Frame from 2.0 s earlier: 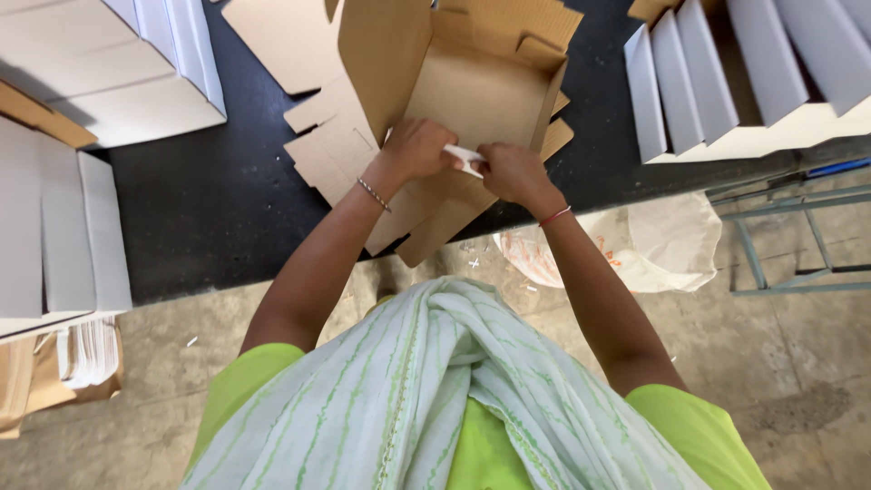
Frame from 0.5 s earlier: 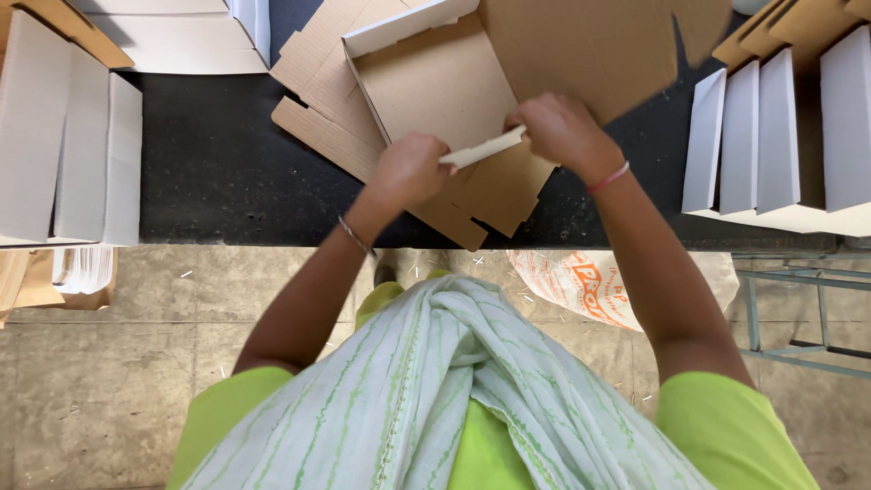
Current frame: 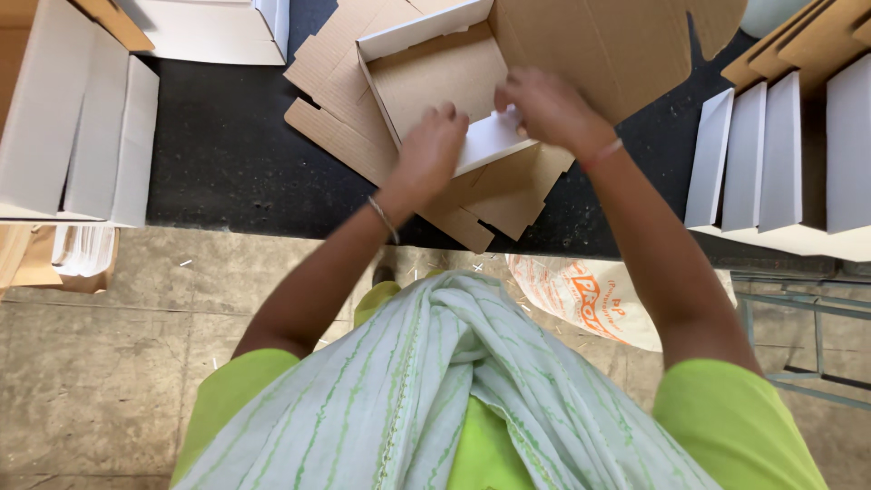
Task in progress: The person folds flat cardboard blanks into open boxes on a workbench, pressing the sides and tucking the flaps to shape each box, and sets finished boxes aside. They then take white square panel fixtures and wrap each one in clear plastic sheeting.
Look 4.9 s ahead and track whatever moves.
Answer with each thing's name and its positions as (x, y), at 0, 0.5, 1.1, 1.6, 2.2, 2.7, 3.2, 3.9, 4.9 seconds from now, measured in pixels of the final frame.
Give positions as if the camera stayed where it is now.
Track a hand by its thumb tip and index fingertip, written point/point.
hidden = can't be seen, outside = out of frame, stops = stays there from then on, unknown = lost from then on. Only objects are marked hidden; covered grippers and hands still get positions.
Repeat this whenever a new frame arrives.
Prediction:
white and brown cardboard box: (456, 82) (453, 84) (436, 103) (24, 213) outside outside outside outside hidden
white and brown cardboard box blank: (357, 122) (357, 122) (357, 122) (357, 122) (458, 121) (468, 125) (510, 162) (508, 136) (500, 119)
left hand: (457, 154)/(456, 131) (477, 160)/(458, 155) (452, 177)/(448, 171) (132, 166)/(113, 155) (251, 78)/(232, 51) (350, 128)/(309, 102) (372, 183)/(356, 168) (418, 197)/(415, 161) (477, 156)/(468, 109)
right hand: (519, 137)/(504, 112) (485, 160)/(493, 136) (468, 175)/(463, 149) (447, 242)/(436, 227) (493, 178)/(490, 171) (539, 221)/(542, 208) (606, 256)/(616, 249) (558, 215)/(568, 189) (486, 143)/(504, 102)

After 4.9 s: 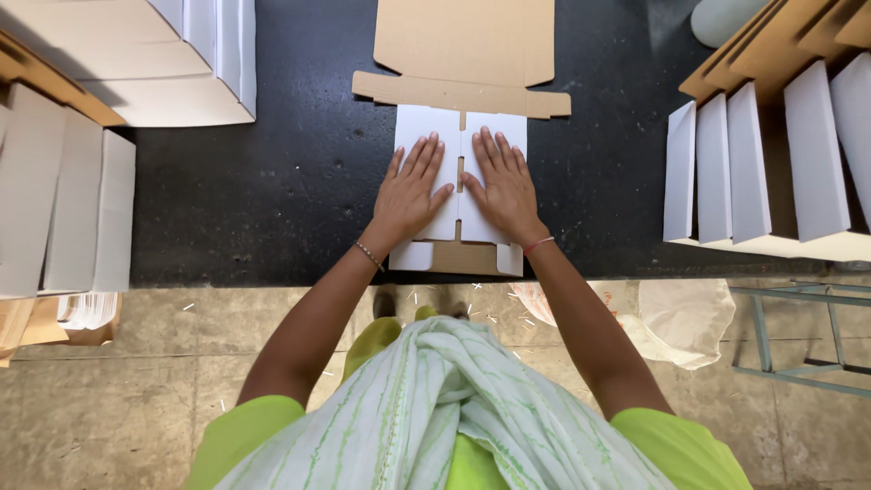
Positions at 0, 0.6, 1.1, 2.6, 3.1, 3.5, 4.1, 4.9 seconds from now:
white and brown cardboard box blank: (460, 157) (463, 149) (457, 155) (463, 183) (468, 176) (469, 174) (478, 153) (481, 146)
left hand: (453, 185)/(441, 140) (402, 102)/(368, 93) (412, 133)/(408, 98) (391, 267)/(386, 238) (418, 283)/(425, 253) (425, 268)/(430, 238) (375, 217)/(378, 186) (403, 29)/(431, 51)
right hand: (460, 172)/(475, 129) (524, 114)/(560, 108) (493, 131)/(515, 100) (547, 287)/(535, 273) (471, 301)/(479, 275) (467, 307)/(464, 285) (484, 242)/(472, 235) (482, 241)/(473, 236)

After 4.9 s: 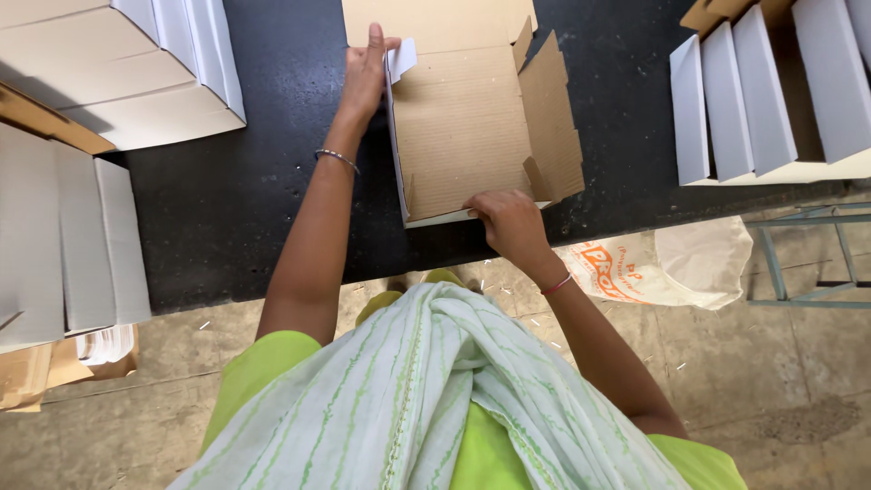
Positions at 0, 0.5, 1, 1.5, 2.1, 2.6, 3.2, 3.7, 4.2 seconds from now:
white and brown cardboard box blank: (465, 120) (460, 131) (460, 131) (473, 131) (464, 116) (481, 101) (481, 97) (466, 131) (463, 111)
left hand: (372, 15)/(402, 33) (336, 43)/(370, 56) (377, 103)/(357, 66) (416, 114)/(376, 83) (395, 120)/(357, 96) (494, 170)/(478, 147) (489, 166)/(467, 165) (378, 125)/(372, 88) (497, 215)/(462, 185)
right hand: (479, 213)/(470, 209) (481, 210)/(472, 207) (480, 213)/(464, 202) (473, 226)/(460, 213) (433, 212)/(440, 185) (503, 176)/(508, 165) (485, 173)/(505, 168) (537, 162)/(517, 142) (551, 152)/(538, 142)

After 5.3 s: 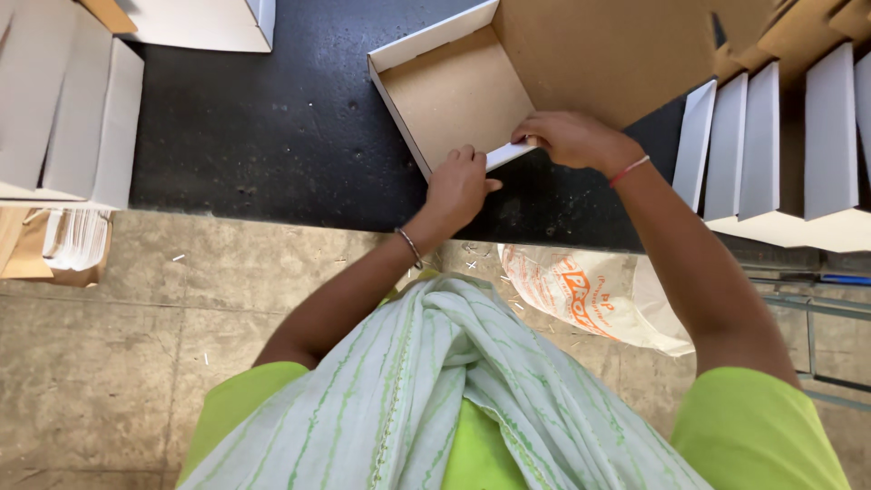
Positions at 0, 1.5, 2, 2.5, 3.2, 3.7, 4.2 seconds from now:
white and brown cardboard box blank: (465, 90) (191, 35) outside outside outside stops
left hand: (489, 178)/(479, 163) (223, 169)/(216, 131) outside outside (246, 265)/(239, 263) (213, 172)/(214, 162) (319, 151)/(322, 132)
right hand: (523, 146)/(514, 133) (464, 240)/(458, 229) (450, 246)/(442, 240) (126, 184)/(117, 169) (184, 231)/(187, 225) (309, 167)/(310, 153) (560, 325)/(563, 317)

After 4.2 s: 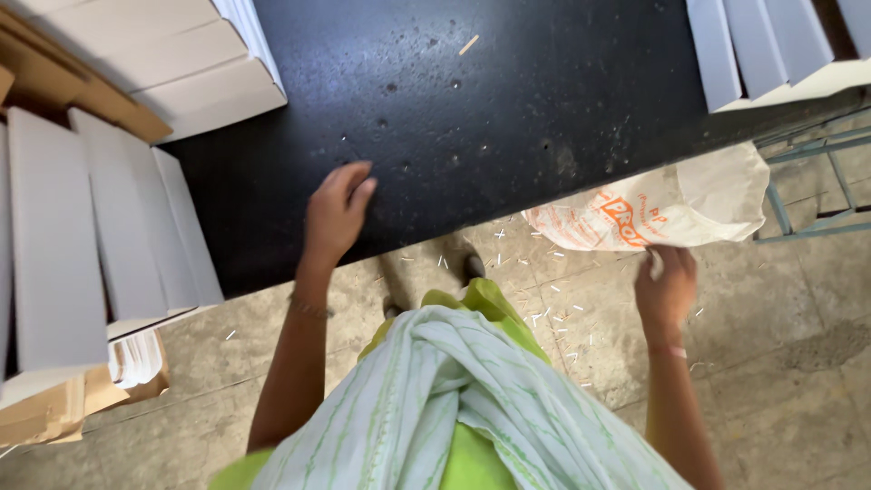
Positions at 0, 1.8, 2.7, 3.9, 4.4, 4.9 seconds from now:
left hand: (372, 181)/(365, 163) outside (333, 137)/(312, 131) (347, 137)/(337, 136) stops
right hand: (645, 254)/(645, 245) (554, 117)/(543, 111) outside outside outside outside

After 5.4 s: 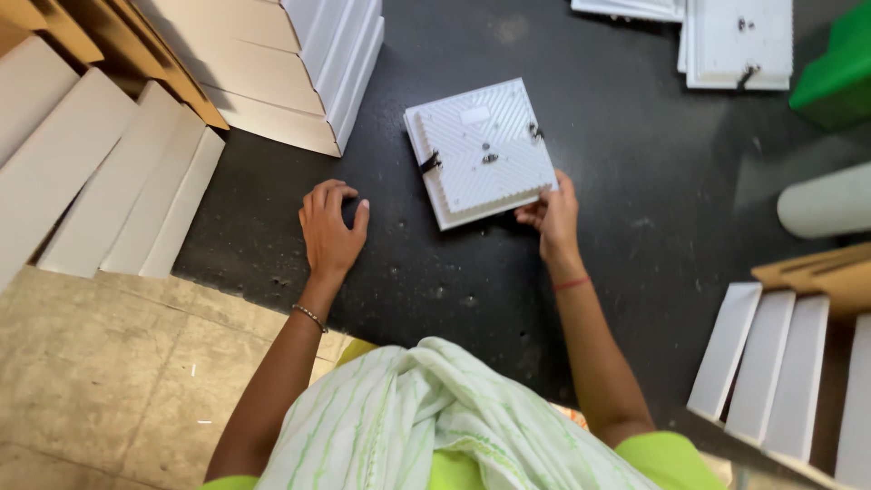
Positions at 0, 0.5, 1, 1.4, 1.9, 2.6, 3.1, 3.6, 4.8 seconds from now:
white square panel fixture: (483, 150) (526, 235) (679, 234) (633, 232) (608, 249) stops
white square panel fixture: (474, 170) (453, 184) (479, 216) (472, 216) (455, 247) stops
white bag with orange print: (618, 457) (618, 457) (618, 457) (618, 457) (618, 457) (667, 472) outside outside outside
left hand: (366, 202)/(355, 193) (474, 261)/(464, 216) (424, 216)/(411, 189) (425, 227)/(416, 192) (386, 232)/(377, 187) outside/(604, 479) (605, 476)/(625, 485) outside (659, 487)/outside
right hand: (546, 191)/(543, 167) (584, 290)/(570, 275) (670, 290)/(725, 287) (609, 267)/(610, 252) (522, 378)/(533, 368) outside/(628, 478) outside outside outside/(643, 472)

